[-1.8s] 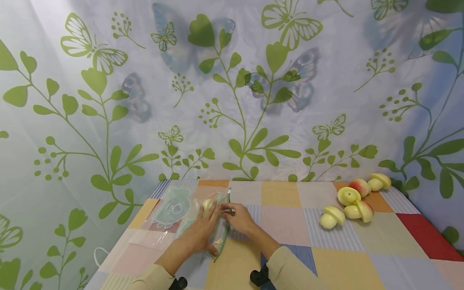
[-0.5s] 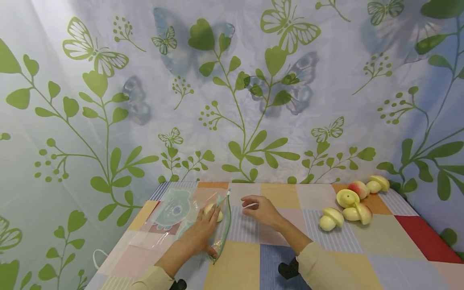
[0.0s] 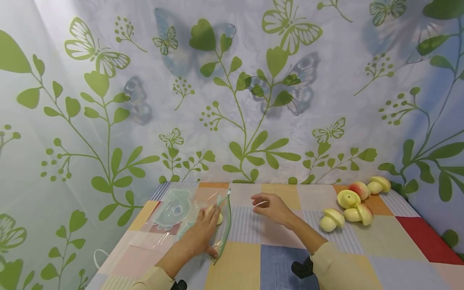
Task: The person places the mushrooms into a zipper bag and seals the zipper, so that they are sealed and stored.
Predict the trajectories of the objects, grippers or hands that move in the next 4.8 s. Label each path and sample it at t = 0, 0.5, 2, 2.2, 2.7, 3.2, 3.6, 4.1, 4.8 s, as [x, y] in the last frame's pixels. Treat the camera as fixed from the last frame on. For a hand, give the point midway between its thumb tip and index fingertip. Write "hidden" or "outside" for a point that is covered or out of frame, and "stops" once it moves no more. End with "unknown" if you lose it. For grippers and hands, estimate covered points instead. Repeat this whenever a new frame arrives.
right hand: [255, 205] [272, 202] [323, 201] [327, 201] [341, 201] [341, 205] [334, 212] [334, 216] [334, 217]

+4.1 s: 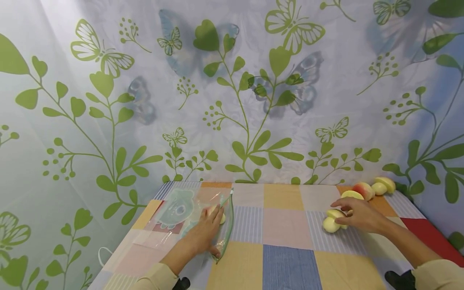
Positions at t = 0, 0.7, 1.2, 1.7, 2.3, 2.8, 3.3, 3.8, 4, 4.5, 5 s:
yellow toy mushroom with red cap: [334, 221] [333, 220] [331, 216] [325, 213] [310, 208] [299, 207] [287, 205] [272, 207] [268, 207] [255, 208] [242, 210]
right hand: [337, 216] [338, 217] [334, 212] [329, 210] [314, 206] [303, 205] [291, 203] [278, 205] [274, 204] [260, 205] [246, 208]

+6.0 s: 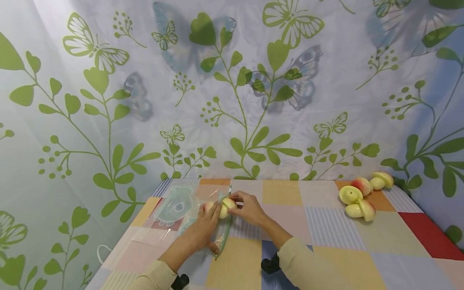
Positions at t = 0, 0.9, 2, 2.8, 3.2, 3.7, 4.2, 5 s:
yellow toy mushroom with red cap: [227, 208] [225, 210] [217, 207] [210, 206] stops
right hand: [231, 207] [230, 208] [226, 208] [234, 207] [242, 203] [255, 200] [274, 199] [298, 200]

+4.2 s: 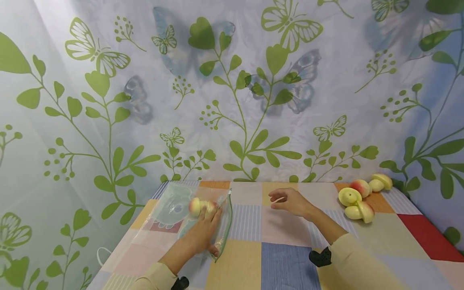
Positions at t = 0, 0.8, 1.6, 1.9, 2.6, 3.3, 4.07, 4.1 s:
right hand: [273, 201] [297, 202] [327, 205] [335, 203] [359, 197] [370, 203] [369, 208] [369, 208]

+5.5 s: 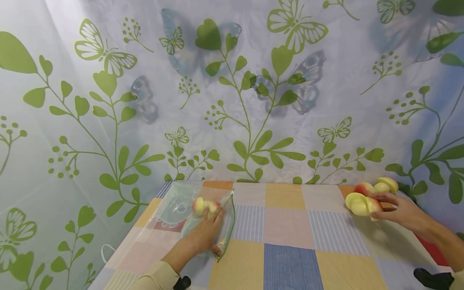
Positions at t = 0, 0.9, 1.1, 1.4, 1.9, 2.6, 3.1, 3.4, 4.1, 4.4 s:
yellow toy mushroom with red cap: [366, 208] [347, 203] [340, 202] [330, 203] [317, 204] [302, 206] [290, 206] [281, 206] [271, 209] [265, 207]
right hand: [375, 205] [354, 200] [347, 199] [337, 201] [325, 202] [309, 205] [296, 205] [287, 206] [277, 208] [270, 207]

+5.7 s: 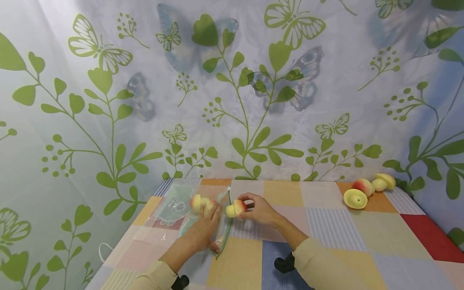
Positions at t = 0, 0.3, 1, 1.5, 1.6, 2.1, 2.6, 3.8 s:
yellow toy mushroom with red cap: [236, 209] [231, 210] [227, 208] [226, 208] [226, 208] [225, 208] [223, 208] [212, 208]
right hand: [240, 209] [236, 210] [230, 209] [228, 208] [228, 208] [230, 207] [228, 206] [232, 206]

